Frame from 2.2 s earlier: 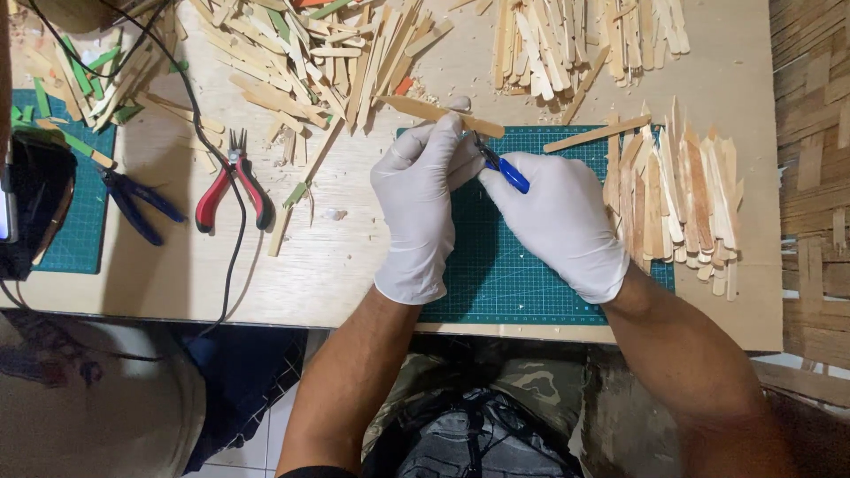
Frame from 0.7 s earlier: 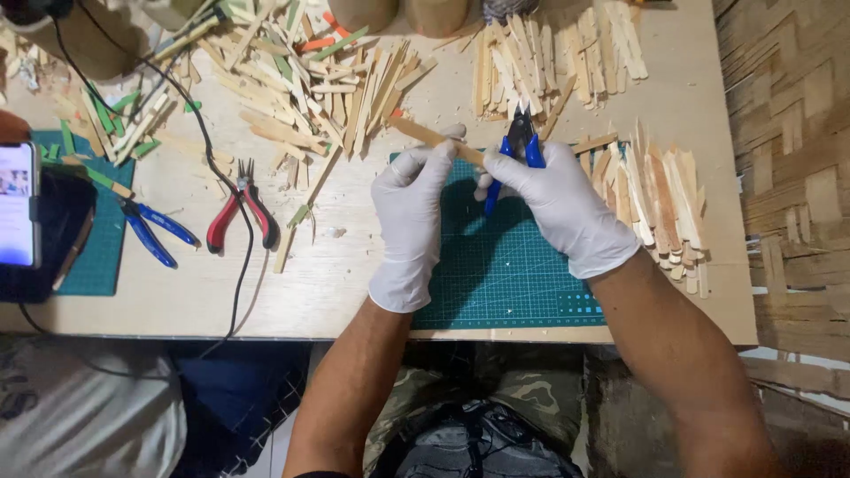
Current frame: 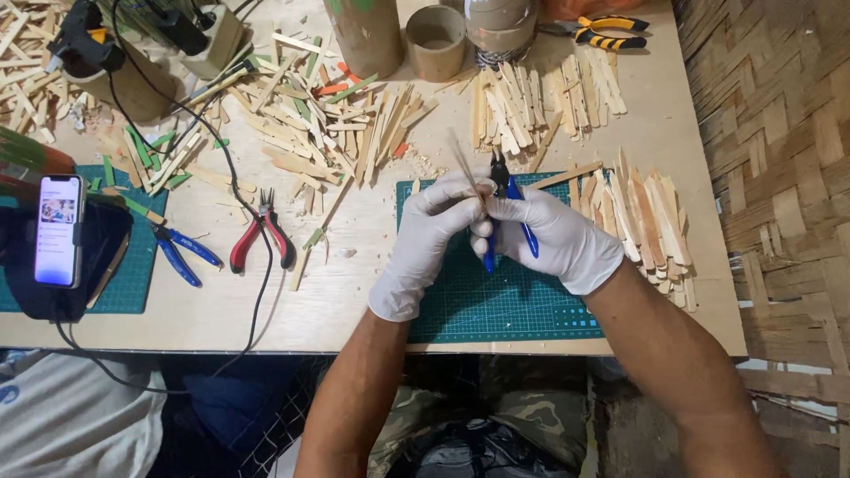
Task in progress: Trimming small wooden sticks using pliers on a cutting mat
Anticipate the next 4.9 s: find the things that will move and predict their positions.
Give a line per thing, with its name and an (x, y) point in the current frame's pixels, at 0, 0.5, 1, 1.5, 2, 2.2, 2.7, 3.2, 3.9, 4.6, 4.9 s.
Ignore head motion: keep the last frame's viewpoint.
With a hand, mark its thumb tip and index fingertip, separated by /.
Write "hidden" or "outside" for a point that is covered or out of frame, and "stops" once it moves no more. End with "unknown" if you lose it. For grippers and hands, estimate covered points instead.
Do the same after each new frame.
blue-handled cutting pliers: (505, 197) (515, 188) (508, 197) (529, 159) (525, 159) (525, 158) (510, 197) (507, 200) (505, 200) stops
pointed wooden craft stick: (469, 175) (462, 171) (463, 174) (489, 173) (489, 173) (487, 173) (469, 174) (472, 174) (466, 175) stops
left hand: (485, 202)/(486, 191) (474, 184)/(468, 184) (473, 184)/(470, 181) (485, 194)/(485, 181) (485, 196)/(485, 182) (482, 198)/(483, 182) (471, 188)/(470, 181) (471, 188)/(472, 184) (466, 190)/(467, 194) stops
right hand: (478, 203)/(474, 198) (493, 190)/(517, 216) (494, 199)/(495, 185) (485, 170)/(495, 170) (478, 171)/(493, 174) (476, 171)/(491, 173) (497, 203)/(493, 183) (500, 207)/(493, 185) (497, 203)/(491, 183) (494, 206)/(489, 188) (496, 207)/(493, 193)

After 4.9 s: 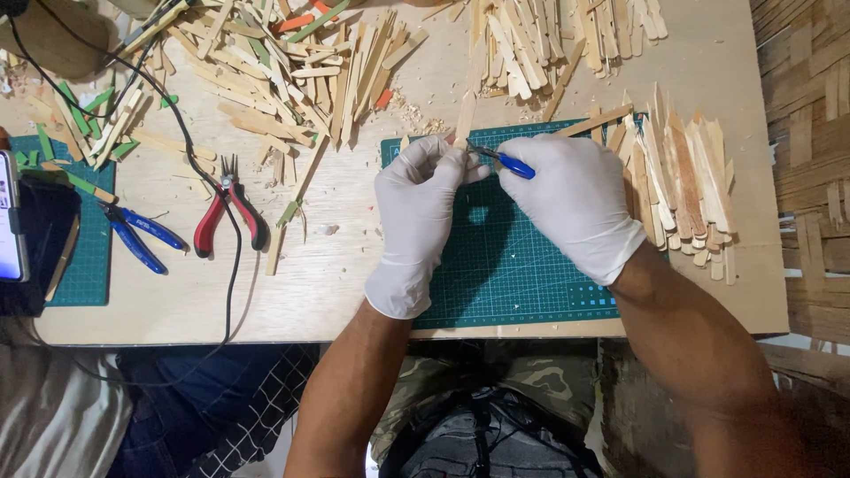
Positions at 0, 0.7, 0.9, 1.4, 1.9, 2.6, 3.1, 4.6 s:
blue-handled cutting pliers: (506, 162) (491, 158) (491, 159) (493, 154) (521, 148) (575, 92) (542, 109) (505, 156)
pointed wooden craft stick: (462, 133) (453, 131) (453, 132) (451, 129) (460, 124) (516, 128) (492, 151) (463, 137)
left hand: (465, 151)/(470, 154) (457, 153)/(460, 149) (456, 154)/(459, 150) (455, 146)/(458, 144) (462, 146)/(466, 144) (507, 174)/(507, 162) (499, 161)/(496, 150) (472, 147)/(471, 142)
right hand: (502, 169)/(498, 151) (483, 167)/(488, 148) (495, 167)/(495, 150) (480, 161)/(486, 140) (510, 155)/(506, 142) (508, 96)/(530, 113) (494, 129)/(518, 147) (494, 158)/(500, 135)

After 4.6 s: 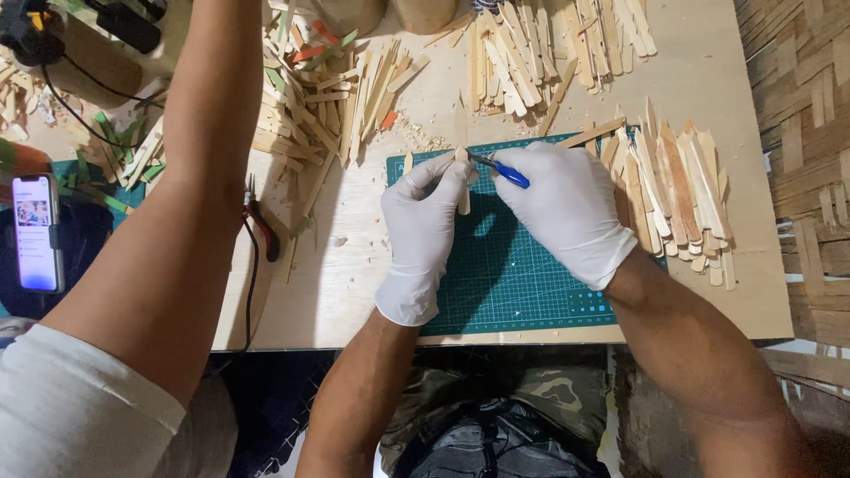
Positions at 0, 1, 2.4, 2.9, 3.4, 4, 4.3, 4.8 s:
blue-handled cutting pliers: (502, 170) (494, 168) (509, 144) (514, 147) (504, 154) (516, 174) stops
left hand: (470, 162)/(469, 158) (466, 162)/(466, 156) (456, 150)/(451, 148) (452, 148)/(467, 144) (462, 167)/(473, 168) (473, 160)/(474, 168) stops
right hand: (492, 172)/(497, 150) (484, 171)/(491, 165) (451, 177)/(467, 151) (449, 189)/(466, 161) (455, 187)/(458, 180) (505, 172)/(500, 160) (500, 181)/(498, 160) (501, 178)/(501, 156)

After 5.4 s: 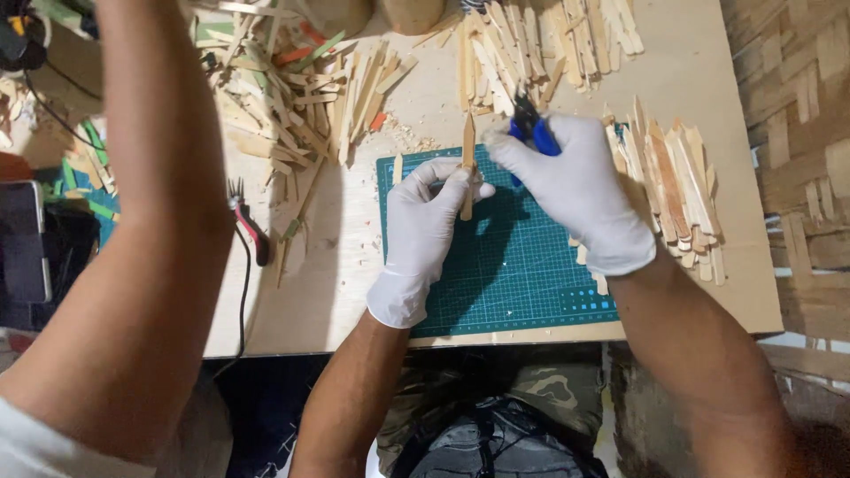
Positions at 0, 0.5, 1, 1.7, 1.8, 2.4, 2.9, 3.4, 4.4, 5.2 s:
blue-handled cutting pliers: (529, 125) (528, 122) (525, 125) (530, 121) (537, 118) (550, 109) (543, 108) (534, 121) (503, 172) (500, 173)
pointed wooden craft stick: (467, 163) (489, 171) (489, 176) (489, 176) (489, 176) (496, 184) (484, 158) (481, 155) (456, 158) (457, 158)
left hand: (470, 169)/(472, 173) (494, 180)/(500, 174) (491, 187)/(506, 183) (493, 186)/(504, 176) (494, 184)/(505, 174) (494, 196)/(506, 185) (484, 178)/(498, 176) (486, 176)/(493, 170) (467, 168)/(470, 159) (465, 170)/(469, 161)
right hand: (478, 146)/(496, 165) (485, 139)/(503, 153) (485, 146)/(504, 158) (490, 145)/(501, 154) (484, 145)/(495, 141) (507, 138)/(517, 134) (504, 119)/(516, 141) (487, 131)/(496, 133) (493, 177)/(490, 158) (490, 178)/(490, 160)

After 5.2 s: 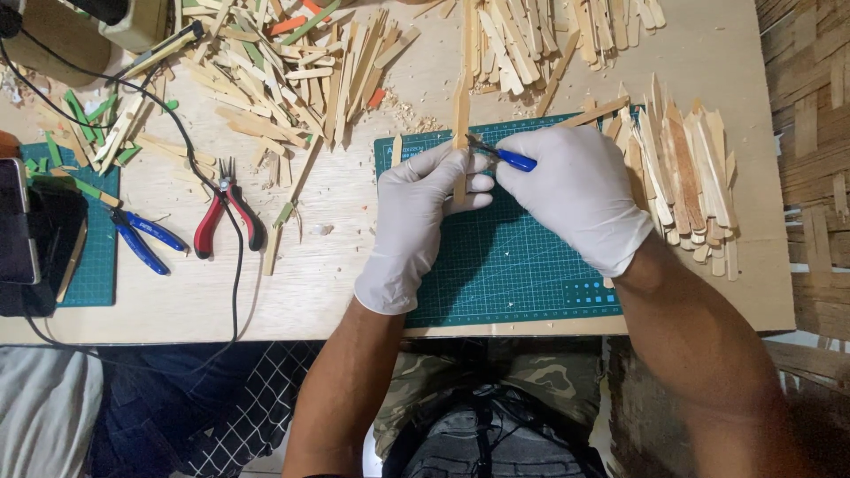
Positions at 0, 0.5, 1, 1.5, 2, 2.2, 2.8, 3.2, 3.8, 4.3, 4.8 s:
blue-handled cutting pliers: (506, 157) (504, 153) (503, 154) (501, 152) (498, 150) (498, 150) (500, 149) (495, 151) (494, 149) (491, 146) (500, 141)
pointed wooden craft stick: (461, 139) (457, 139) (457, 140) (456, 138) (452, 137) (452, 136) (454, 137) (452, 138) (449, 135) (444, 134) (419, 128)
left hand: (468, 153)/(474, 143) (464, 150)/(472, 142) (465, 149)/(471, 143) (462, 149)/(467, 139) (460, 149)/(465, 138) (461, 149)/(466, 138) (462, 150)/(467, 138) (460, 149)/(463, 137) (458, 147)/(461, 135) (453, 142)/(459, 133) (433, 130)/(427, 124)
right hand: (495, 162)/(496, 142) (488, 156)/(498, 138) (480, 160)/(495, 140) (481, 162)/(492, 140) (480, 158)/(483, 141) (482, 155)/(484, 139) (487, 157)/(488, 138) (480, 157)/(484, 141) (480, 158)/(488, 144) (485, 153)/(481, 137) (483, 139)/(489, 147)

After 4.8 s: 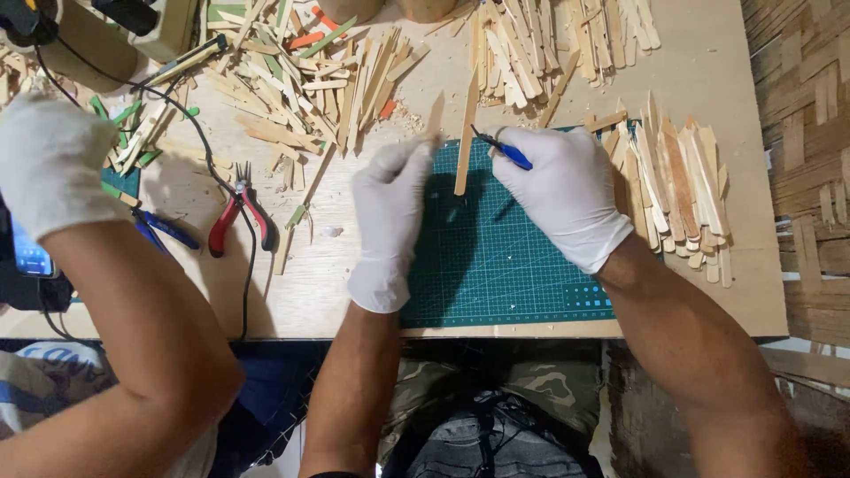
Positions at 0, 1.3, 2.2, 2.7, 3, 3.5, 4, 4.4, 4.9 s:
blue-handled cutting pliers: (506, 150) (497, 163) (496, 163) (496, 164) (494, 163) (499, 160) (492, 160) stops
pointed wooden craft stick: (430, 137) (387, 150) stops
pointed wooden craft stick: (466, 135) (455, 144) (457, 146) (456, 146) (455, 146) stops
left hand: (443, 139)/(437, 133) (463, 160)/(461, 148) (462, 163)/(460, 150) (461, 164)/(461, 150) (463, 163)/(460, 148) (462, 161)/(459, 149) (462, 162)/(457, 147) (460, 163)/(455, 146) (457, 154)/(453, 141)
right hand: (490, 148)/(496, 156) (484, 164)/(482, 150) (485, 165)/(484, 150) (488, 168)/(489, 153) (481, 165)/(491, 161) (475, 168)/(498, 170) (485, 160)/(503, 162) (478, 161)/(507, 169) (475, 162)/(486, 139)

